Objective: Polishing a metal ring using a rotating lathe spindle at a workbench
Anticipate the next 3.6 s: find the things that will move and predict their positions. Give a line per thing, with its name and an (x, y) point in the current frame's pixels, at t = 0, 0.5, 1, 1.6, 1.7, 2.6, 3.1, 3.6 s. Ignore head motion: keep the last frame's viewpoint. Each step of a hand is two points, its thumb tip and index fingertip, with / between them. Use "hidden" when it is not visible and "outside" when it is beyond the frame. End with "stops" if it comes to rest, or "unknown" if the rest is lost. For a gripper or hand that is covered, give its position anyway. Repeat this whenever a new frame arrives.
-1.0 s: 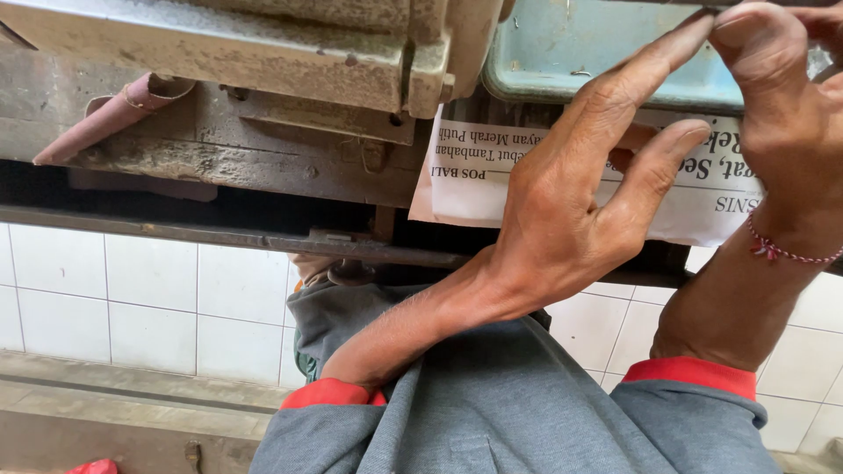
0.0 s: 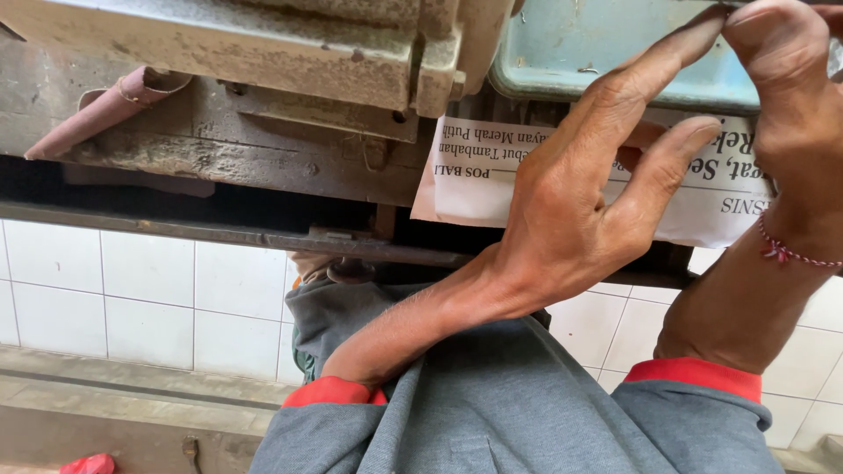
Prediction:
right hand: (769, 10)/(753, 23) (769, 4)/(763, 21) (758, 26)/(742, 19) (754, 19)/(738, 33) (752, 19)/(736, 33) (749, 14)/(748, 29) (756, 15)/(752, 27) (768, 1)/(770, 21)

